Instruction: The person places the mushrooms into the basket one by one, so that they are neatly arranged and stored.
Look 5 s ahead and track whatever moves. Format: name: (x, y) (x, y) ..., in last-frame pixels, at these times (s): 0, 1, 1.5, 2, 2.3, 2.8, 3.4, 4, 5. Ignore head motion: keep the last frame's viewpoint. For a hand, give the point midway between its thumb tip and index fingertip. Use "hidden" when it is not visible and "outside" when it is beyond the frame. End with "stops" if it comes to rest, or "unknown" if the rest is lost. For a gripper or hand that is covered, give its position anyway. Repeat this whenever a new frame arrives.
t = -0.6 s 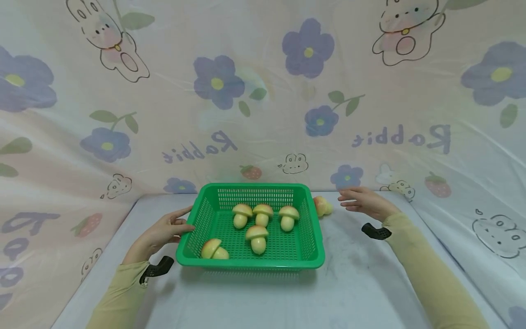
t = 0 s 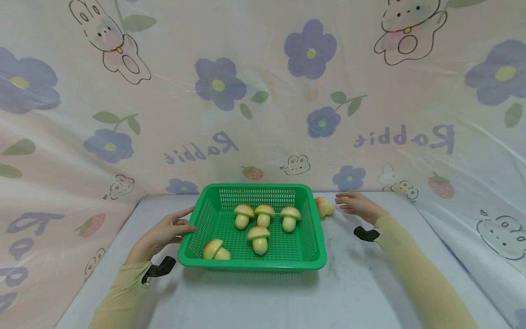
yellow mushroom with reddish cap: (325, 207) (323, 206) (325, 206) (330, 211) (337, 211) (346, 208) (336, 202) (307, 206) (285, 232)
right hand: (340, 199) (323, 205) (325, 205) (331, 209) (339, 207) (348, 205) (339, 200) (308, 204) (284, 230)

